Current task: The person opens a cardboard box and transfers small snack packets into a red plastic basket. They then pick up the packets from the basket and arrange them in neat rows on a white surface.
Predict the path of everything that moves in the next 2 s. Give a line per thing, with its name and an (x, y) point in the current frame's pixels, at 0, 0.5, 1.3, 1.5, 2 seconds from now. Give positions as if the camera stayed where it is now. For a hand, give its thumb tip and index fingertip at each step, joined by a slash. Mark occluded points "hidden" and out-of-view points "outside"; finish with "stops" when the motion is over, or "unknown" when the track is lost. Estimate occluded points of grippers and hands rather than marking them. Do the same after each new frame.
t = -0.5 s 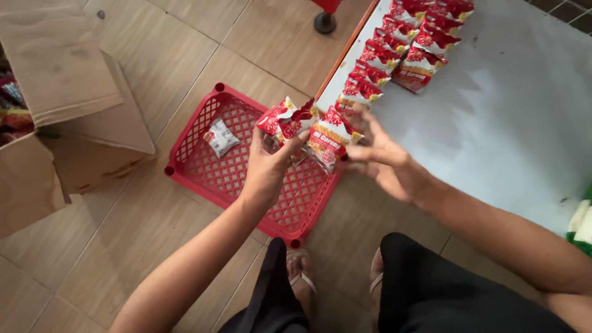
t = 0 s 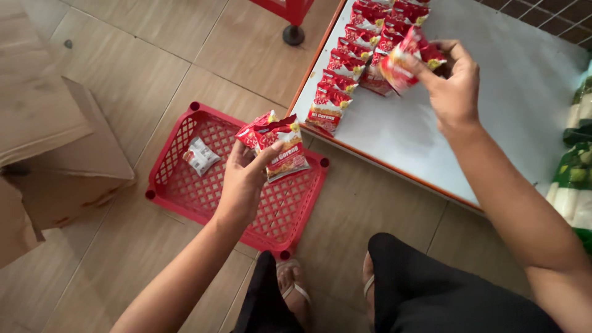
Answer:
red Mi Goreng snack packet: (407, 61) (382, 83) (389, 87) stops
red Mi Goreng snack packet: (283, 149) (289, 152) (311, 155) (319, 155) (383, 100)
red Mi Goreng snack packet: (255, 132) (261, 138) (283, 138) (284, 142) (304, 148)
left hand: (275, 147)/(267, 125) (281, 149)/(275, 132) (302, 152)/(299, 132) (289, 144)/(296, 134) (294, 139)/(302, 127)
right hand: (402, 62)/(417, 49) (377, 86)/(393, 68) (327, 162)/(324, 132) (330, 167)/(324, 146) (380, 112)/(386, 107)

